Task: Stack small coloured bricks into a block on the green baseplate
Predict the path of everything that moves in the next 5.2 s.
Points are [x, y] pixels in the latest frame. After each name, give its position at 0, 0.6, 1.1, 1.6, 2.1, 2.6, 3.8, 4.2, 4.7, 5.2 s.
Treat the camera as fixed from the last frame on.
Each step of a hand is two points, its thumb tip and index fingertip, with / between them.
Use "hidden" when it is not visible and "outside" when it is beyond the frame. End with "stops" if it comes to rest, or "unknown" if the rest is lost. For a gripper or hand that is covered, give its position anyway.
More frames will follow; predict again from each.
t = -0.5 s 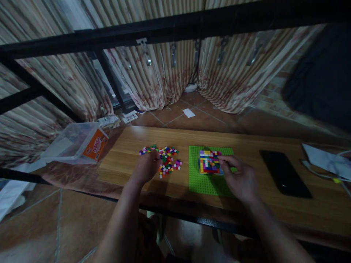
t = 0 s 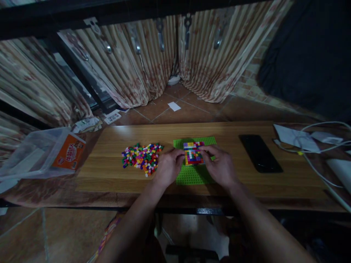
right hand: [203, 152]/[197, 151] [203, 152]/[197, 151] [203, 152]/[197, 151] [197, 156]/[192, 155] [187, 156]/[187, 150] [186, 155]/[185, 151] [191, 155]/[189, 154] [190, 155]/[187, 155] [192, 152]/[192, 148] [192, 153]/[192, 149]

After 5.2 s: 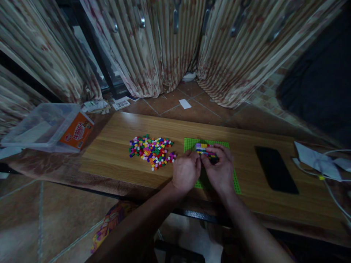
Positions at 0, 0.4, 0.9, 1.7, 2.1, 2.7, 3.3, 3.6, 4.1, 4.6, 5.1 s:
small purple brick: hidden hidden hidden [185, 153] [197, 156] [200, 156] hidden hidden hidden hidden hidden
left hand: [198, 157]/[199, 161] [196, 158]/[198, 161] [170, 153]/[174, 155] [184, 155]/[187, 156] [196, 158]/[198, 159] [198, 157]/[199, 158] [196, 158]/[200, 153] [196, 157]/[200, 149] [194, 157]/[200, 147] [174, 157]/[178, 158] [179, 153]/[181, 156]
right hand: [205, 155]/[206, 150] [204, 155]/[205, 149] [220, 150]/[218, 149] [221, 150]/[218, 149] [220, 150]/[216, 149] [207, 154]/[209, 147] [202, 154]/[207, 146] [202, 154]/[207, 146] [202, 154]/[207, 146] [214, 150]/[214, 145] [214, 151]/[213, 146]

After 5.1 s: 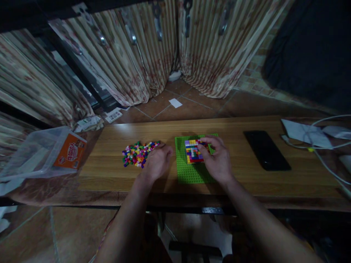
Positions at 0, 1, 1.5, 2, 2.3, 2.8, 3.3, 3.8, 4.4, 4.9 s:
small pink brick: hidden hidden hidden hidden hidden hidden hidden [176, 155] [188, 156] [188, 155]
left hand: [169, 154]/[172, 156] [189, 157]/[190, 149] [191, 157]/[189, 146] [191, 157]/[189, 145] [191, 158]/[189, 147] [159, 157]/[163, 159] [164, 159]/[167, 160] [176, 155]/[179, 156] [189, 158]/[188, 158] [187, 158]/[188, 160]
right hand: [201, 146]/[200, 141] [197, 150]/[198, 141] [194, 152]/[197, 142] [193, 153]/[196, 142] [193, 153]/[197, 141] [199, 148]/[200, 143] [199, 149]/[199, 143] [201, 147]/[200, 142] [201, 147]/[200, 143] [191, 153]/[195, 145]

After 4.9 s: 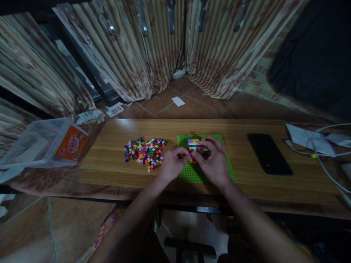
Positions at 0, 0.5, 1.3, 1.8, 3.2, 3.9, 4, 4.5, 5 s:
left hand: [190, 157]/[190, 158] [189, 157]/[191, 159] [162, 144]/[163, 137] [164, 150]/[166, 151] [189, 152]/[188, 157] [190, 154]/[190, 157] [190, 154]/[190, 158] [188, 154]/[189, 157] [164, 146]/[167, 146]
right hand: [194, 152]/[198, 144] [194, 152]/[196, 144] [200, 148]/[201, 143] [201, 148]/[201, 143] [204, 154]/[201, 153] [201, 154]/[202, 152] [201, 154]/[203, 152] [200, 155]/[203, 153] [206, 150]/[205, 148]

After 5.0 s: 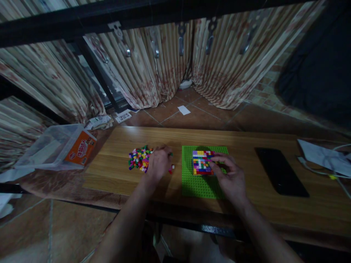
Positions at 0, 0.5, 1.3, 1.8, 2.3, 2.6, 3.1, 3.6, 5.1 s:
left hand: [168, 155]/[171, 155] [174, 155]/[177, 156] [198, 178]/[196, 179] [201, 177]/[196, 180] [199, 177]/[196, 177] [196, 177]/[195, 176] [194, 175]/[193, 176] stops
right hand: [212, 163]/[211, 161] [216, 161]/[215, 160] [198, 179]/[191, 173] [198, 179]/[193, 176] [202, 176]/[198, 174] [213, 168]/[211, 166] [210, 169]/[208, 167] [207, 168]/[209, 164] [210, 166]/[211, 163]

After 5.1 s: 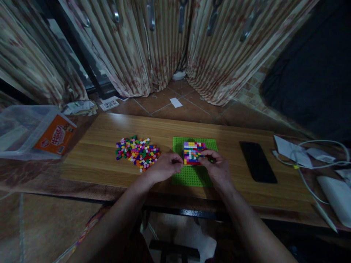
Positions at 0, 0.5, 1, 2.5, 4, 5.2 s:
left hand: [182, 167]/[183, 167] [180, 165]/[182, 164] [176, 166]/[179, 164] [189, 161]/[185, 168] stops
right hand: [199, 157]/[200, 154] [201, 156]/[200, 154] [204, 154]/[203, 153] [189, 167]/[186, 162] [203, 159]/[202, 157] [202, 156]/[201, 152]

